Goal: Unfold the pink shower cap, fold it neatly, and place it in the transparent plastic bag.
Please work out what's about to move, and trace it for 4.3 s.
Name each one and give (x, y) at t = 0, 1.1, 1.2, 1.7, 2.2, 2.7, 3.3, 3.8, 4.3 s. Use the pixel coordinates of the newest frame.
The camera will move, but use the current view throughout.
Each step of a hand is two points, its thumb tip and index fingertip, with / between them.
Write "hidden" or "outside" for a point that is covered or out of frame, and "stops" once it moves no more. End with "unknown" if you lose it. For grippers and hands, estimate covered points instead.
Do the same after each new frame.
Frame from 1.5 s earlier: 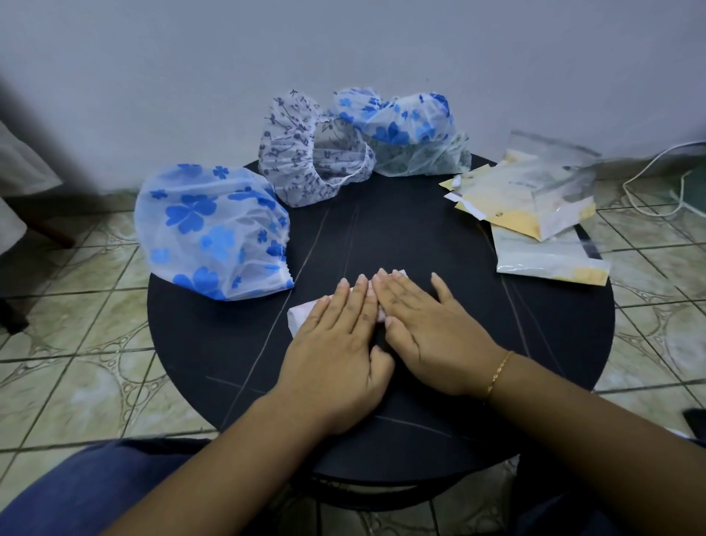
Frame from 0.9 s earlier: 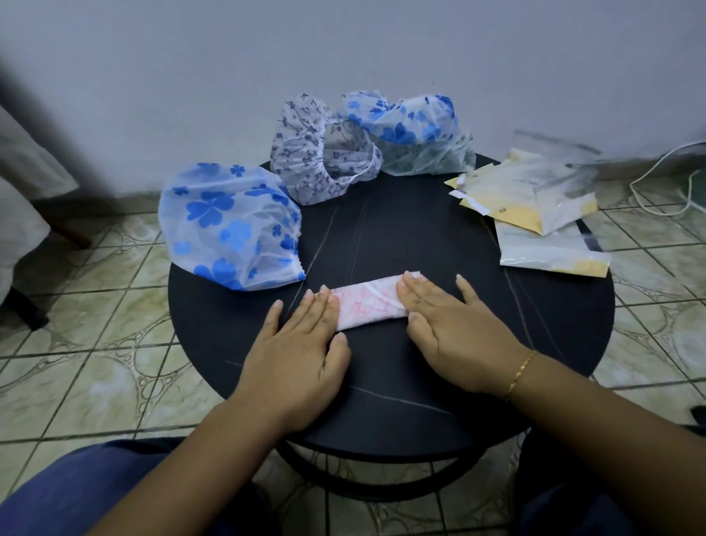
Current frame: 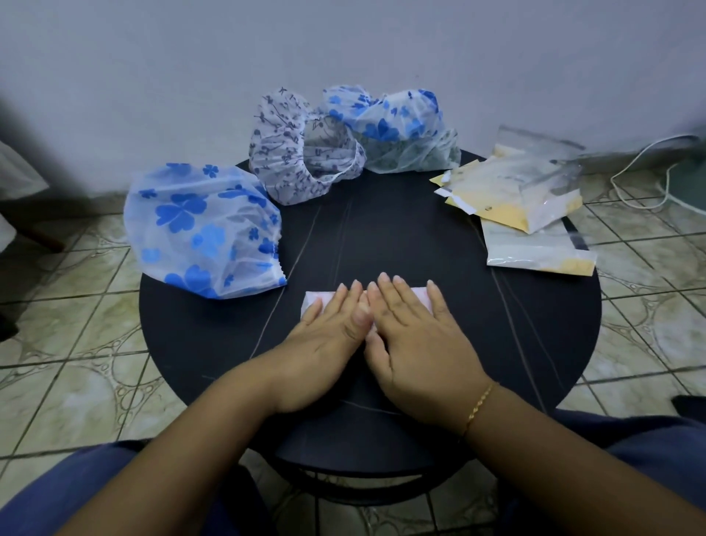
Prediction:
pink shower cap: (366, 304) (393, 302) (393, 296) (428, 267) (537, 226) (521, 235) (501, 251) (504, 261) (505, 303)
transparent plastic bag: (471, 202) (471, 202) (471, 202) (471, 202) (485, 197) (464, 204) (411, 254) (410, 270) (390, 268)
left hand: (367, 311)/(364, 271) (380, 307)/(381, 294) (389, 307)/(399, 296) (436, 280)/(412, 254) (470, 199)/(471, 201) (442, 202)/(446, 204) (345, 240)/(349, 229) (505, 301)/(447, 251) (410, 321)/(424, 301)
right hand: (367, 334)/(370, 299) (416, 316)/(408, 313) (410, 317)/(397, 308) (439, 282)/(443, 259) (543, 241)/(548, 221) (528, 249)/(533, 228) (522, 259)/(514, 239) (526, 265)/(520, 244) (528, 300)/(514, 289)

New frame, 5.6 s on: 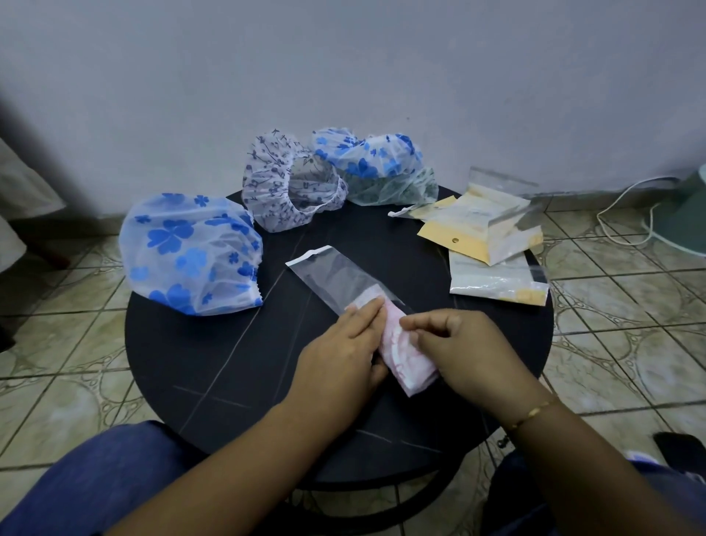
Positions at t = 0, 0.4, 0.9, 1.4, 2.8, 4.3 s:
pink shower cap: (395, 338) (385, 320) (391, 323) (373, 299) (375, 281) (257, 293)
transparent plastic bag: (349, 293) (350, 296) (353, 297) (357, 291) (375, 291) (257, 305)
left hand: (386, 355)/(383, 316) (387, 351)/(384, 313) (383, 352)/(382, 314) (391, 351)/(390, 319) (373, 342)/(393, 310) (166, 266)/(159, 264)
right hand: (412, 331)/(393, 321) (403, 318)/(406, 317) (420, 343)/(440, 330) (400, 327)/(410, 326) (403, 327)/(398, 286) (268, 348)/(262, 306)

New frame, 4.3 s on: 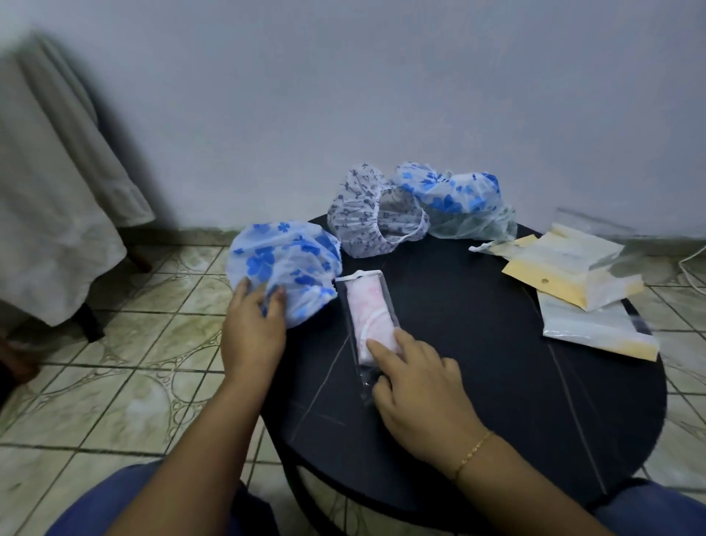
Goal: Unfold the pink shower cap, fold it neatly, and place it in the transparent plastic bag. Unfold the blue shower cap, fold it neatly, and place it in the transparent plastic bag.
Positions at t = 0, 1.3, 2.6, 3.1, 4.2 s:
pink shower cap: (372, 318) hidden (287, 262) stops
transparent plastic bag: (372, 329) hidden (288, 271) stops
blue clover shower cap: (285, 269) (297, 238) (440, 312) (415, 313) (424, 346)
left hand: (276, 284)/(265, 280) (255, 267)/(269, 259) (380, 257)/(397, 311) (343, 301)/(340, 296) (367, 349)/(333, 299)
right hand: (380, 372)/(361, 329) (396, 262)/(380, 286) (471, 303)/(477, 281) (504, 312)/(514, 282) (496, 334)/(502, 364)

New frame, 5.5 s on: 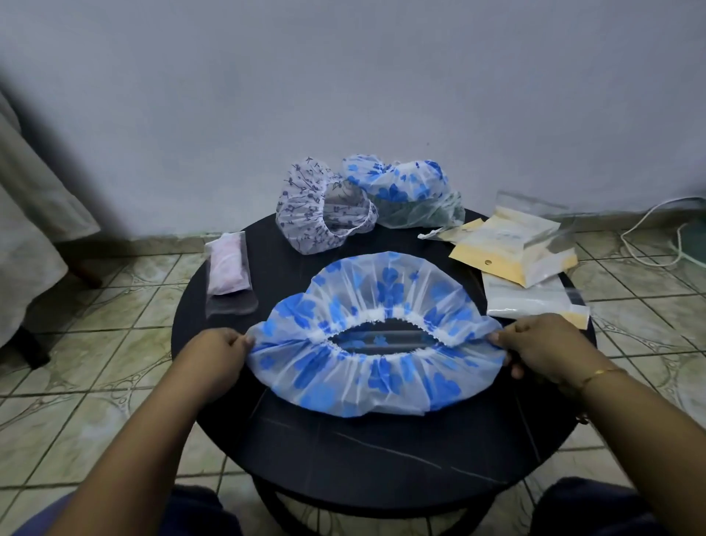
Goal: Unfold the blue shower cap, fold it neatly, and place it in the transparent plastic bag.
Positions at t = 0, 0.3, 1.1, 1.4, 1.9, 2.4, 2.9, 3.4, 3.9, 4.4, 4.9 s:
blue clover shower cap: (375, 335) (381, 341) (382, 344) (384, 315) (374, 322) (371, 328) (366, 316) (372, 314) (373, 321) stops
left hand: (250, 334)/(249, 354) (272, 347)/(271, 297) (330, 326)/(284, 353) (286, 320)/(259, 345) (307, 336)/(278, 300) (271, 331)/(277, 314) (274, 348)/(263, 334) (281, 320)/(248, 312) (311, 380)/(290, 366) (283, 321)/(286, 306) (266, 373)/(276, 340)
right hand: (487, 334)/(499, 358) (480, 301)/(487, 318) (449, 331)/(468, 357) (486, 331)/(492, 350) (475, 301)/(478, 317) (451, 325)/(455, 339) (473, 302)/(469, 320) (441, 325)/(450, 352) (452, 348)/(452, 364) (448, 334)/(452, 366) (498, 325)/(477, 330)

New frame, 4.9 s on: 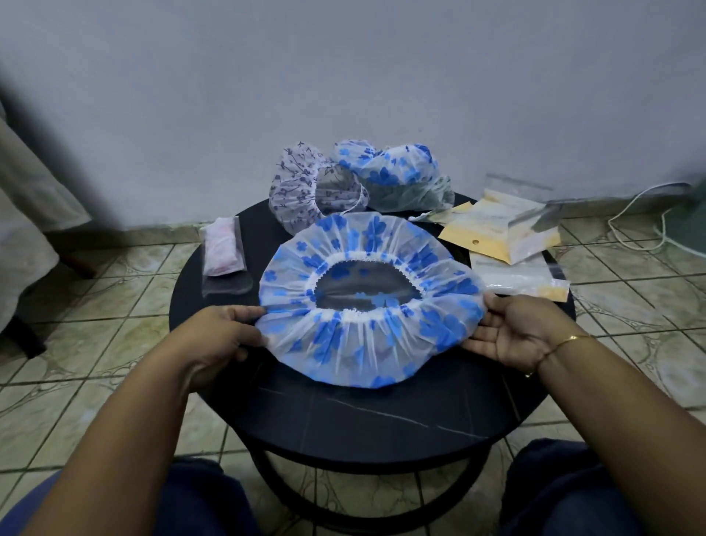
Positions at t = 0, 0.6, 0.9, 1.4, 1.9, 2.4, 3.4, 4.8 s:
blue clover shower cap: (370, 298) (378, 316) (373, 309) (367, 313) (359, 328) (358, 351) (350, 345) (360, 335)
left hand: (262, 347)/(271, 317) (294, 319)/(297, 299) (280, 328)/(278, 302) (329, 348)/(309, 319) (281, 295)/(267, 290) (273, 329)/(280, 282) (261, 333)/(265, 320) (280, 310)/(288, 339)
right hand: (483, 299)/(463, 303) (450, 312)/(443, 303) (456, 307)/(462, 303) (443, 305)/(479, 268) (458, 326)/(440, 320) (447, 285)/(442, 306) (457, 297)/(461, 285) (425, 321)/(431, 304)

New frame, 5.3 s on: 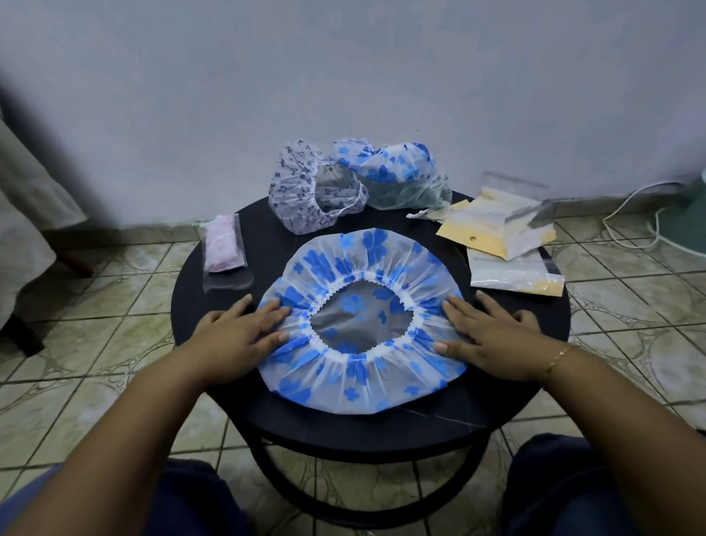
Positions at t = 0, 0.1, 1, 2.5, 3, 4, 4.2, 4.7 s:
blue clover shower cap: (362, 320) (362, 321) (368, 332) (361, 291) (366, 289) (369, 292) stops
left hand: (288, 329)/(294, 301) (284, 327)/(294, 306) (274, 318)/(276, 320) (267, 307)/(255, 304) (373, 291)/(370, 259) (364, 299)/(347, 262) (364, 298)/(343, 261) (356, 281)/(355, 263)
right hand: (432, 343)/(437, 298) (433, 342)/(435, 297) (473, 324)/(462, 318) (461, 293)/(464, 281) (385, 276)/(399, 246) (395, 281)/(414, 256) (403, 287)/(434, 261) (376, 270)/(376, 245)

